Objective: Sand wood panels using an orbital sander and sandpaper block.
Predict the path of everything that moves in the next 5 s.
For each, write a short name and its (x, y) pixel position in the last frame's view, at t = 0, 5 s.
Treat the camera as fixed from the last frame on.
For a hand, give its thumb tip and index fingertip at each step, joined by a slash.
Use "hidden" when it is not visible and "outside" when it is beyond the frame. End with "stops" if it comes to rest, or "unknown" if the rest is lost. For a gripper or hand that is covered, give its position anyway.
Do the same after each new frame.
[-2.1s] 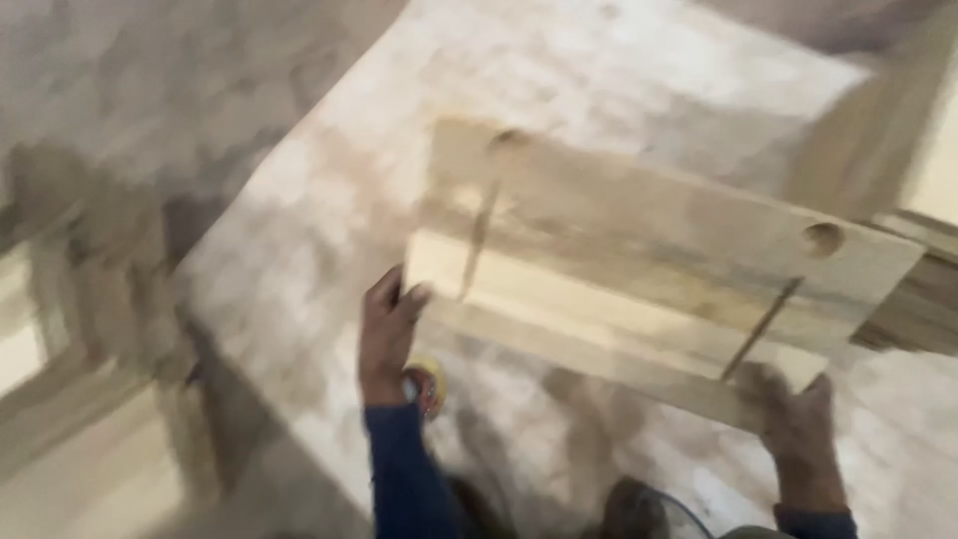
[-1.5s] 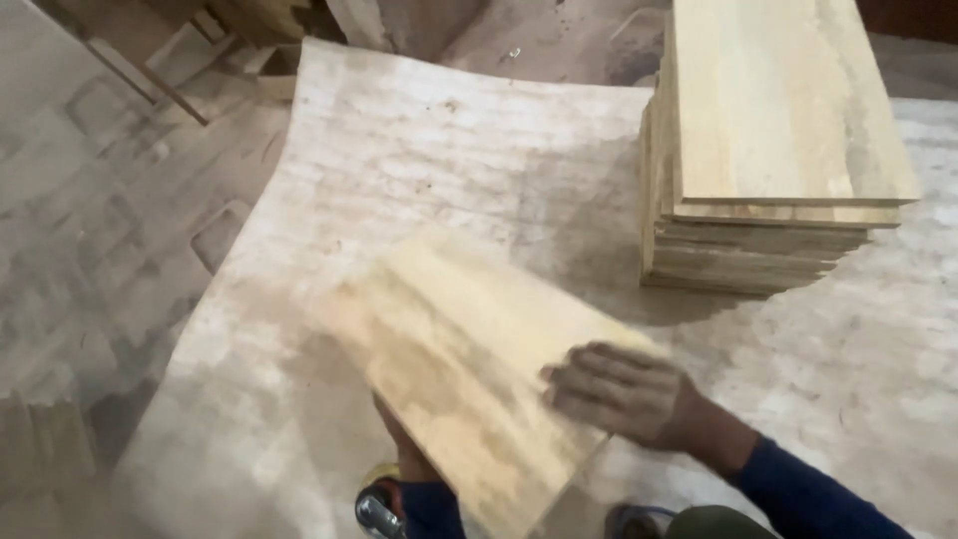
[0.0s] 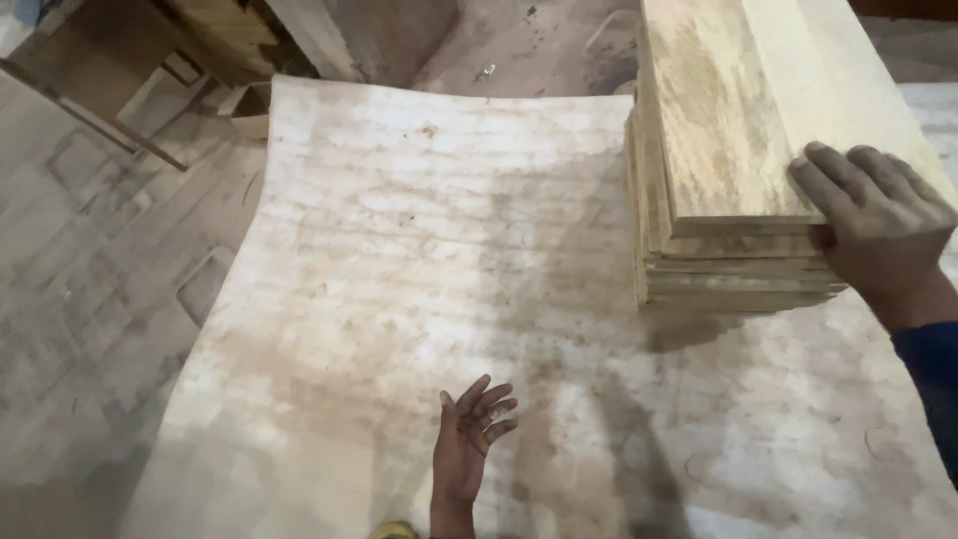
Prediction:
wood panel with two grooves and round holes: (778, 105) outside
right hand: (831, 184)/(805, 161) (646, 413)/(628, 418)

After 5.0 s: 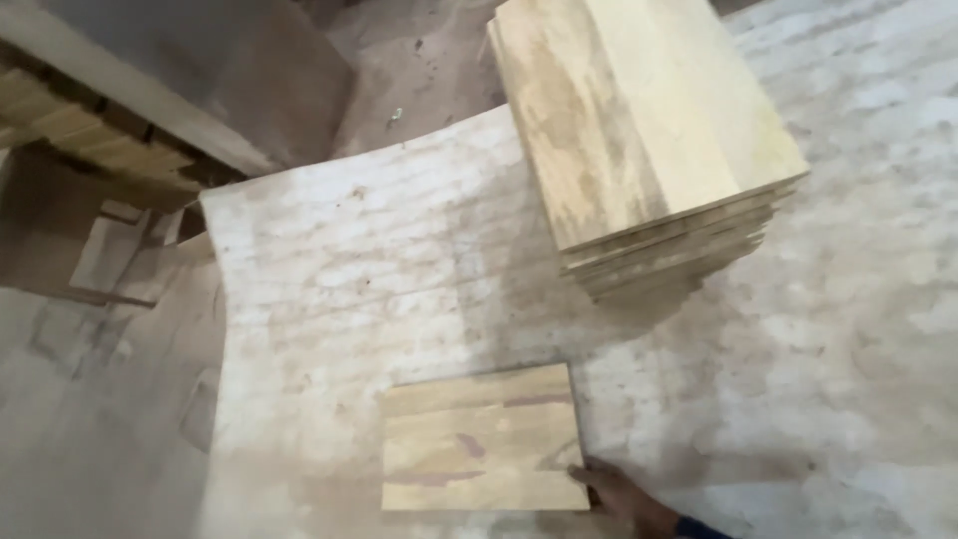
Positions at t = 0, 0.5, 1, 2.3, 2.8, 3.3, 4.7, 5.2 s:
wood panel with purple streaks: (482, 442) (475, 440) (475, 475) (449, 504) stops
orbital sander with yellow pad: hidden hidden hidden (365, 483) (402, 463) outside outside outside
right hand: (569, 470)/(560, 471) (566, 496)/(560, 486) (570, 525)/(575, 527) (592, 472)/(607, 477) (586, 473)/(600, 474) (581, 473)/(595, 470) (576, 472)/(593, 471) (580, 475)/(595, 478)

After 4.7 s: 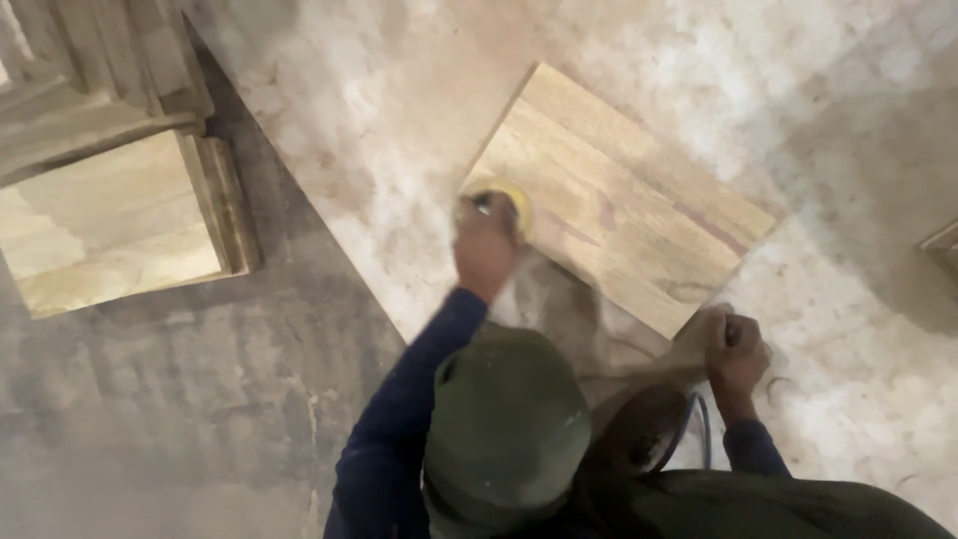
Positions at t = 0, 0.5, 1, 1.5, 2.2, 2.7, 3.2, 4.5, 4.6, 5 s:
orbital sander with yellow pad: (493, 211) (543, 251) (511, 219) (545, 241) (534, 236) (493, 205) (552, 239) (584, 247) (584, 239) (587, 207)
left hand: (513, 228)/(505, 196) (558, 268)/(566, 245) (532, 239)/(536, 208) (556, 268)/(568, 237) (541, 261)/(552, 243) (503, 217)/(501, 198) (563, 261)/(574, 242) (590, 269)/(599, 247) (590, 260)/(599, 239) (590, 225)/(599, 200)
right hand: (719, 316)/(726, 329) (717, 322)/(723, 336) (708, 323)/(716, 334) (708, 325)/(716, 336) (699, 323)/(706, 337) (697, 325)/(703, 337) (694, 328)/(701, 339) (688, 339)/(695, 350) stops

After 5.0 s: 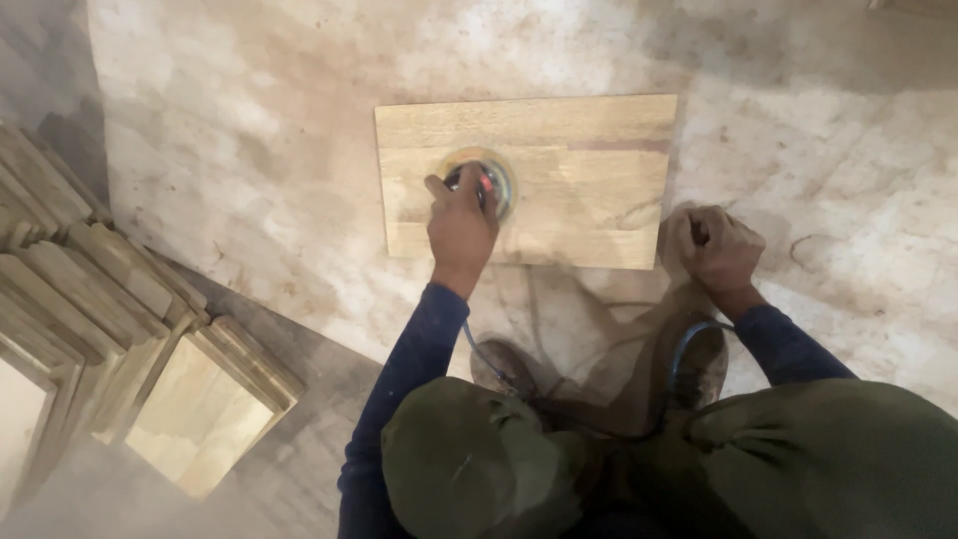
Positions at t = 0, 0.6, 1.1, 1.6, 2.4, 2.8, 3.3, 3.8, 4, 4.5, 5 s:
orbital sander with yellow pad: (474, 183) (481, 192) (598, 166) (639, 153) (524, 149) (474, 143) (645, 116) (648, 241) (647, 166) (655, 174) (442, 123)
left hand: (490, 193)/(477, 169) (498, 199)/(485, 176) (599, 197)/(620, 165) (636, 184)/(668, 155) (540, 166)/(537, 139) (487, 159)/(471, 122) (657, 138)/(660, 111) (661, 265)/(675, 245) (664, 185)/(676, 158) (678, 192)/(686, 157) (457, 107)/(436, 94)
right hand: (681, 214)/(694, 219) (679, 212)/(690, 214) (683, 208)/(694, 215) (684, 210)/(695, 221) (681, 203)/(694, 208) (680, 204)/(691, 207) (696, 202)/(701, 197) (774, 153)/(775, 165) (757, 140)/(754, 155) (764, 142)/(744, 156) (654, 225)/(674, 193)

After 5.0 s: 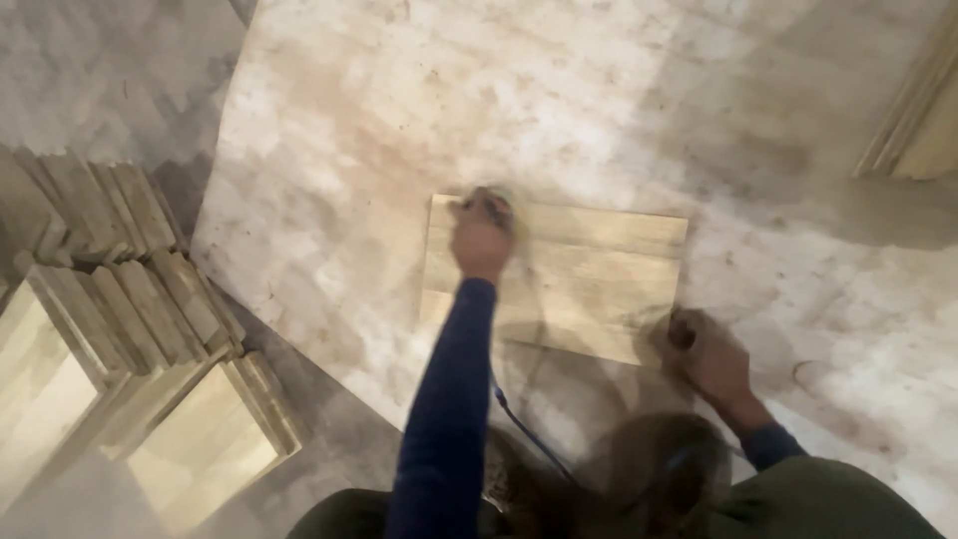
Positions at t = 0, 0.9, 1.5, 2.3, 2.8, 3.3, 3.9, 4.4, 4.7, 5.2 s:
orbital sander with yellow pad: (488, 216) (651, 206) (438, 232) (484, 236) (533, 258) (603, 268) (470, 286) (649, 293) (534, 307) (468, 308)
left hand: (503, 205)/(488, 193) (662, 223)/(673, 192) (448, 226)/(423, 217) (490, 236)/(483, 226) (546, 257)/(531, 236) (618, 286)/(613, 255) (476, 282)/(451, 275) (671, 311)/(676, 283) (550, 310)/(536, 294) (483, 312)/(456, 297)
right hand: (662, 338)/(683, 313) (647, 341)/(676, 318) (638, 339)/(664, 321) (667, 317)/(685, 308) (737, 302)/(718, 305) (773, 306)/(742, 311) (782, 301)/(751, 304) (824, 301)/(767, 301) (816, 303)/(768, 308) (805, 301)/(760, 304)

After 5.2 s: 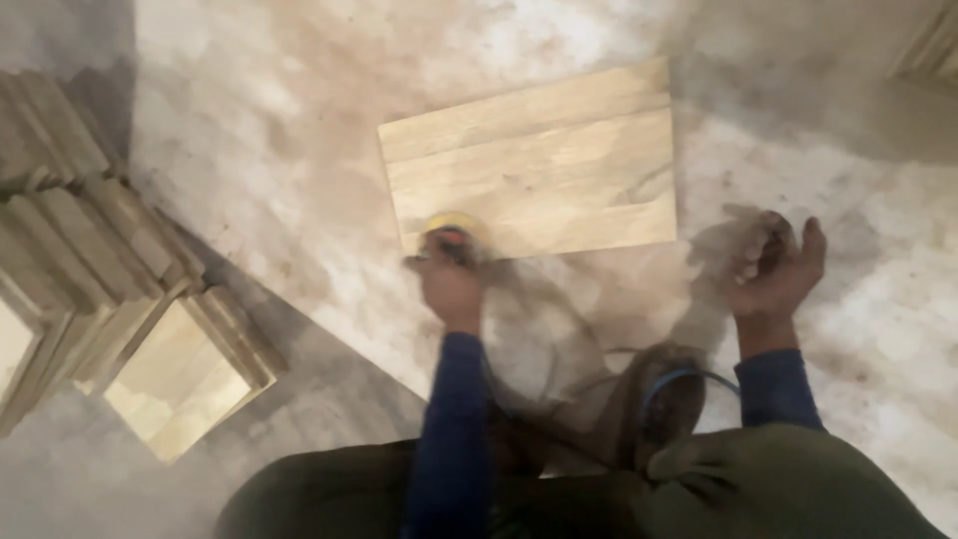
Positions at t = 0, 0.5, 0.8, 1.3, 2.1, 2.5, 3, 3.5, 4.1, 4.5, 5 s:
orbital sander with yellow pad: (451, 244) (671, 154) (657, 61) (666, 200) (424, 130) (406, 230) (397, 209) (583, 121) (431, 175) (555, 179) (527, 191)
left hand: (467, 248)/(437, 232) (687, 171)/(696, 135) (686, 73)/(687, 32) (693, 225)/(707, 194) (431, 114)/(408, 105) (416, 219)/(391, 218) (399, 202)/(379, 204) (601, 116)/(589, 94) (452, 174)/(415, 154) (568, 184)/(564, 166) (546, 198)/(528, 178)
right hand: (818, 223)/(770, 229) (822, 224)/(773, 226) (811, 220)/(770, 224) (807, 219)/(758, 220) (797, 214)/(756, 219) (790, 211)/(760, 217) (779, 215)/(748, 221) (781, 222)/(751, 226) (789, 224)/(757, 227) (795, 224)/(759, 225) (802, 223)/(762, 228)

